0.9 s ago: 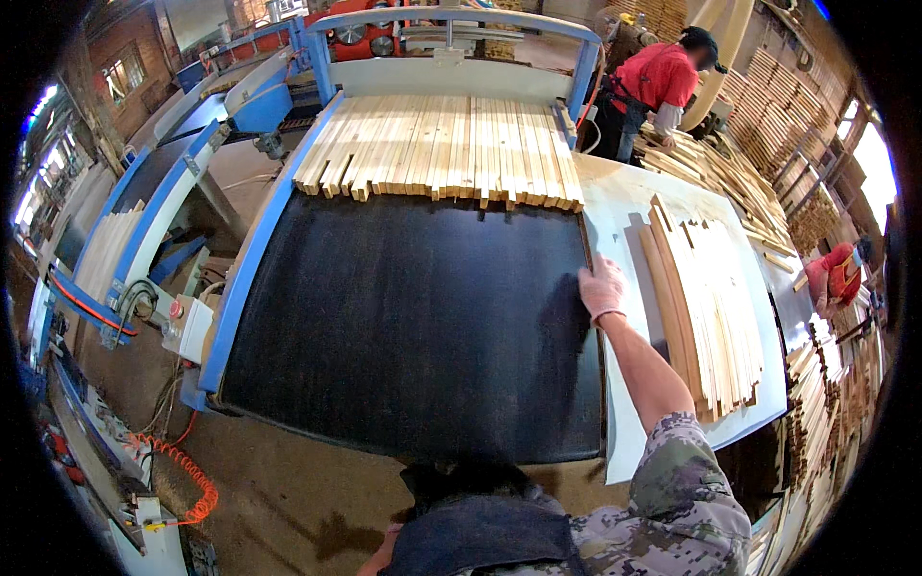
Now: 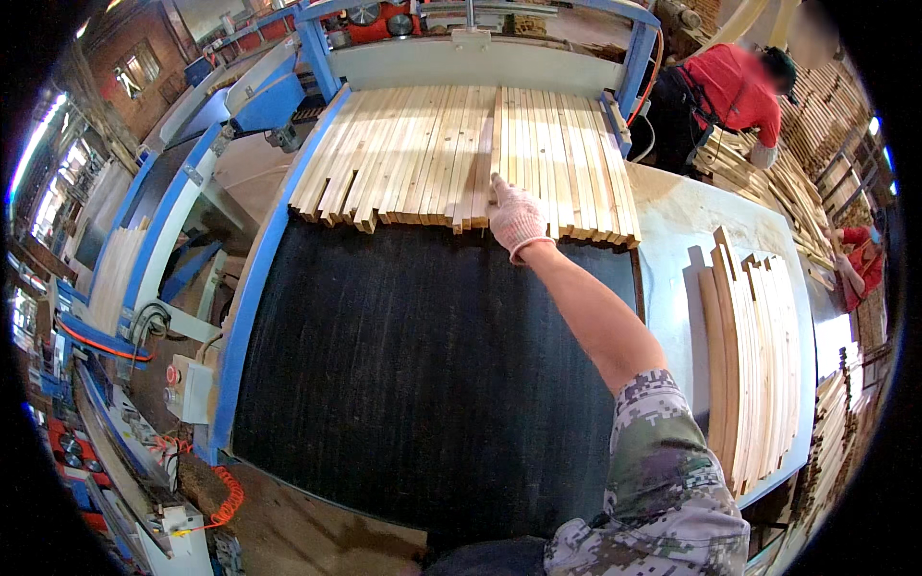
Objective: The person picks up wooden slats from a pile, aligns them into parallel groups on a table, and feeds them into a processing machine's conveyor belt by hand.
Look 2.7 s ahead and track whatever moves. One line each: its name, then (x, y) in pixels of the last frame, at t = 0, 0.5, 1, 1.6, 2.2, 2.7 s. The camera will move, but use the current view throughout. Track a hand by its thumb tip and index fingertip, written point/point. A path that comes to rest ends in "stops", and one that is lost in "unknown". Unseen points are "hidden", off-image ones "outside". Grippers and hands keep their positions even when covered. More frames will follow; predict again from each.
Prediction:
long pale wooden slat: (497, 153) (501, 159) (390, 408) (401, 434) (391, 434) (390, 436)
left hand: (425, 543)/(423, 536) (402, 549)/(394, 537) (429, 457)/(422, 416) (410, 465)/(418, 436) stops
right hand: (493, 206)/(498, 180) (489, 186)/(497, 187) (454, 503)/(457, 460) (719, 451)/(744, 425) (727, 447)/(744, 423) (695, 449)/(726, 423)

